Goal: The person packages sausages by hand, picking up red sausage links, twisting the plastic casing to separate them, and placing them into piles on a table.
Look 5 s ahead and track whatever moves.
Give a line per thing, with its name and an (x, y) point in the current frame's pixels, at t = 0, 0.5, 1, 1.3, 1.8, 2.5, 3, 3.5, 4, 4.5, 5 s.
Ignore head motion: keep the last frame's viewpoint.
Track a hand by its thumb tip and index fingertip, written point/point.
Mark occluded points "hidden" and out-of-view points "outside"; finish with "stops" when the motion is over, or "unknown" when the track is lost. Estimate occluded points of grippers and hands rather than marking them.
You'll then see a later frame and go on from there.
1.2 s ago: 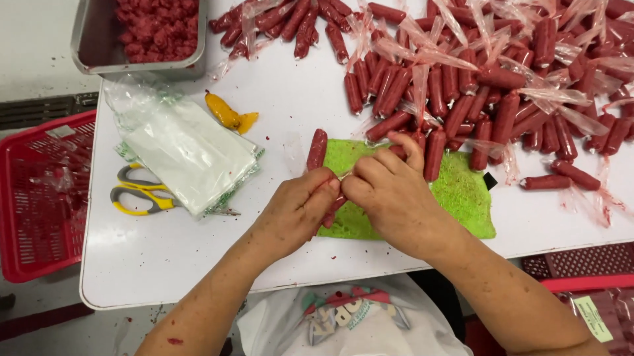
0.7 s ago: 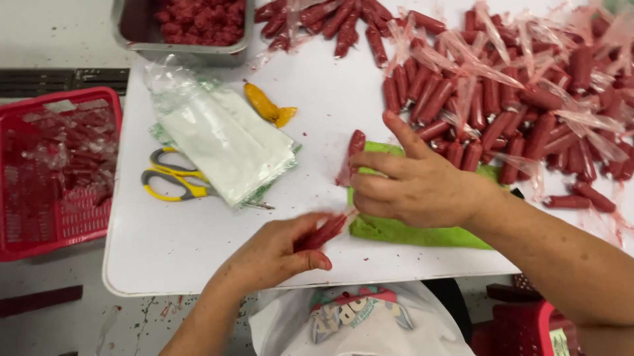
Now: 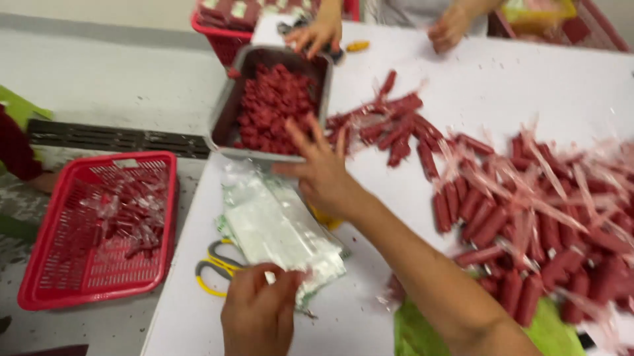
red sausage in clear plastic casing: (282, 282) outside outside outside (491, 348) outside (595, 283) outside stops
red sausage in clear plastic casing: (395, 289) (395, 289) (395, 289) (395, 289) (395, 289) (395, 289) (395, 289) (406, 272) outside outside outside
left hand: (304, 283)/(301, 278) (476, 349)/(493, 355) outside outside outside outside/(492, 343) (536, 248)/(541, 238) (331, 344)/(320, 308) outside outside outside
right hand: (303, 187)/(272, 172) outside outside outside outside (481, 355)/(491, 347) (561, 283)/(561, 276) (397, 315)/(391, 316) outside outside outside

